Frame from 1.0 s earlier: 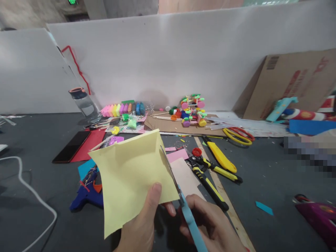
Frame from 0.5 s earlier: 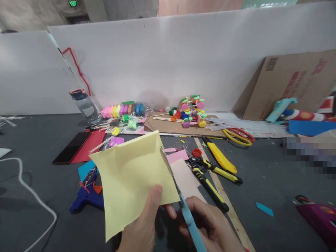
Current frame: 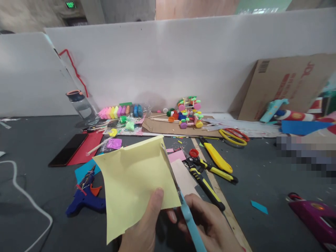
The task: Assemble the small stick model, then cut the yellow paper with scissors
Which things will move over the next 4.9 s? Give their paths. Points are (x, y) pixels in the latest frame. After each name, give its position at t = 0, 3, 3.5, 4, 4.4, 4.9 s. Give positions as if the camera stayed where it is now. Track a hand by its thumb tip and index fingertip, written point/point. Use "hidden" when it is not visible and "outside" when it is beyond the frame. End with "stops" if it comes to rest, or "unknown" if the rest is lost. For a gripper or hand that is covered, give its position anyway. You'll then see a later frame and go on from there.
yellow paper sheet: (136, 184) (112, 153) (114, 158) (116, 162) (132, 163) (145, 176)
light blue scissors: (183, 202) hidden (181, 191) (184, 193) (184, 188) (193, 185)
left hand: (160, 185)/(162, 211) (123, 160)/(111, 143) unknown

